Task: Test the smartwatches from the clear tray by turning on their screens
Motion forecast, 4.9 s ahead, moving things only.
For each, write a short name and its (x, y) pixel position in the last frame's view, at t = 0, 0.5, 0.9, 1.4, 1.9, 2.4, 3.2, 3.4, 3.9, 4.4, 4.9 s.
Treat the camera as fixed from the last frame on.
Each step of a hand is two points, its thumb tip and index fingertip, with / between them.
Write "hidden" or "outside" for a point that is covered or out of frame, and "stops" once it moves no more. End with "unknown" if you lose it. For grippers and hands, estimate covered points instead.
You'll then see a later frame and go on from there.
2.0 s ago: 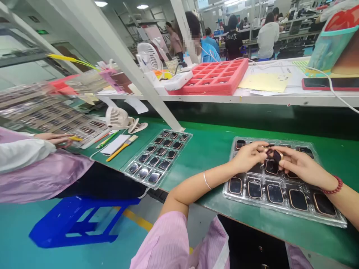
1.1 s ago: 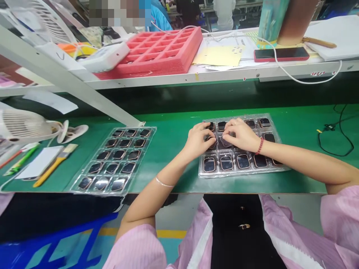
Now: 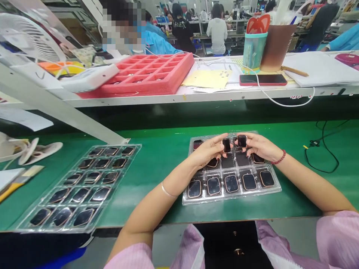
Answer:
rose-gold smartwatch: (242, 140) (241, 145) (244, 146) (244, 149) (242, 149) (243, 149) (242, 149) (241, 150) (242, 147) (242, 149) (243, 151)
left hand: (228, 145)/(229, 135) (228, 152)/(232, 141) (228, 149)/(231, 144) (230, 152)/(231, 147) (230, 152)/(231, 146) (230, 152)/(231, 147) (225, 154)/(229, 143) (229, 154)/(229, 145) (230, 152)/(231, 142) (228, 153)/(229, 140) (229, 150)/(231, 145)
right hand: (243, 143)/(236, 135) (241, 147)/(234, 139) (241, 147)/(237, 144) (240, 151)/(236, 145) (239, 151)/(235, 147) (239, 151)/(235, 147) (240, 156)/(235, 148) (241, 155)/(233, 146) (239, 154)/(234, 144) (240, 156)/(234, 143) (240, 153)/(233, 149)

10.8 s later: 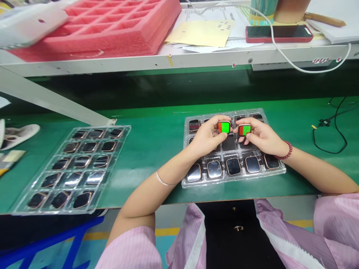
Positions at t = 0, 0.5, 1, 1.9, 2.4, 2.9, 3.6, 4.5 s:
rose-gold smartwatch: (245, 130) (248, 132) (252, 133) (245, 129) (244, 132) (246, 125) (247, 128) (248, 130)
left hand: (228, 136)/(231, 121) (229, 135)/(234, 121) (231, 127)/(234, 125) (230, 135)/(233, 121) (228, 136)/(231, 121) (233, 133)/(229, 115) (231, 138)/(232, 117) (232, 136)/(236, 123)
right hand: (244, 138)/(236, 125) (243, 140)/(239, 131) (243, 137)/(243, 135) (245, 140)/(237, 126) (244, 139)/(235, 125) (243, 135)/(240, 115) (242, 138)/(241, 121) (243, 139)/(240, 127)

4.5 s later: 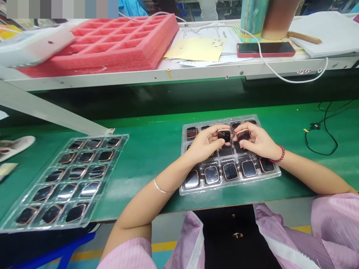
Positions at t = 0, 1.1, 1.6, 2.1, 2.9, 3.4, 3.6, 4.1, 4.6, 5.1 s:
rose-gold smartwatch: (224, 136) (223, 136) (221, 137) (222, 136) (223, 139) (220, 133) (220, 133) (231, 221) (220, 135) (233, 162)
rose-gold smartwatch: (243, 135) (243, 136) (243, 137) (243, 137) (242, 136) (242, 136) (243, 137) (242, 135) (265, 179) (272, 130)
left hand: (228, 141)/(231, 128) (228, 140)/(230, 131) (228, 139)/(229, 131) (224, 143)/(230, 128) (228, 157)/(230, 132) (223, 143)/(224, 126) (224, 139)/(224, 126) (219, 247)/(256, 232) (225, 146)/(225, 126) (230, 177)/(246, 151)
right hand: (238, 144)/(235, 132) (239, 142)/(235, 133) (239, 141)/(234, 135) (241, 146)/(236, 136) (239, 144)/(235, 132) (240, 144)/(234, 133) (241, 144)/(234, 133) (240, 135)/(232, 128) (290, 185)/(246, 167) (286, 118)/(258, 125)

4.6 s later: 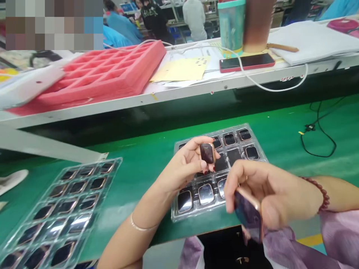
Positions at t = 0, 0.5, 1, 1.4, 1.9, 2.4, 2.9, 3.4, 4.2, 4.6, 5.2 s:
rose-gold smartwatch: (208, 154) (218, 188) (209, 185) (212, 146) (199, 152) (172, 163) (211, 148) (211, 147) (216, 149) (217, 148) (215, 144)
rose-gold smartwatch: (248, 214) (254, 149) (228, 141) (230, 143) (237, 147) (249, 156) (230, 145) (230, 146) (225, 146) (225, 147) (226, 143)
left hand: (213, 166)/(213, 143) (215, 207)/(232, 173) (207, 207)/(222, 173) (217, 152)/(218, 140) unknown
right hand: (270, 228)/(231, 194) (266, 138)/(242, 143) (229, 138)/(221, 133) (229, 149)/(221, 137) (266, 177)/(239, 142) (240, 165)/(226, 141) (228, 150)/(220, 141) (230, 153)/(220, 142) (227, 151)/(221, 140) (225, 152)/(220, 141) (227, 147)/(220, 135)

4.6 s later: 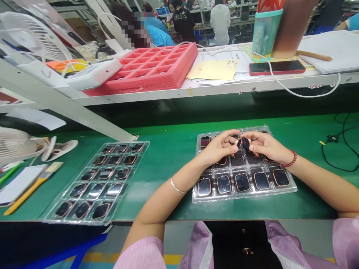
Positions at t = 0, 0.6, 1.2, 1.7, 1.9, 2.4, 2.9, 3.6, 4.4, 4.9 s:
rose-gold smartwatch: (237, 143) (235, 140) (232, 145) (237, 156) stops
rose-gold smartwatch: (246, 143) (246, 140) (248, 142) (249, 139) (249, 140) (247, 140) (247, 140) (253, 153) (255, 158) (255, 158)
rose-gold smartwatch: (204, 187) (204, 187) (204, 187) (204, 187) (204, 187) (204, 187) (204, 187) (204, 187) (233, 146) (232, 151)
rose-gold smartwatch: (270, 156) (270, 156) (270, 156) (270, 156) (270, 156) (270, 156) (270, 156) (261, 151) (251, 145) (248, 146)
left hand: (241, 149)/(240, 133) (237, 143)/(238, 134) (238, 147)/(236, 140) (232, 151)/(239, 148) (239, 156)/(239, 151) (239, 160)/(239, 151) (240, 160)/(239, 152) (220, 167)/(219, 169) (234, 150)/(238, 139) (231, 152)/(236, 141)
right hand: (246, 148)/(240, 138) (246, 144)/(240, 133) (248, 147)/(239, 136) (248, 142)/(242, 133) (248, 143)/(242, 133) (248, 144)/(241, 135) (248, 143)/(241, 133) (252, 149)/(252, 149) (248, 144)/(244, 138) (253, 147)/(239, 136)

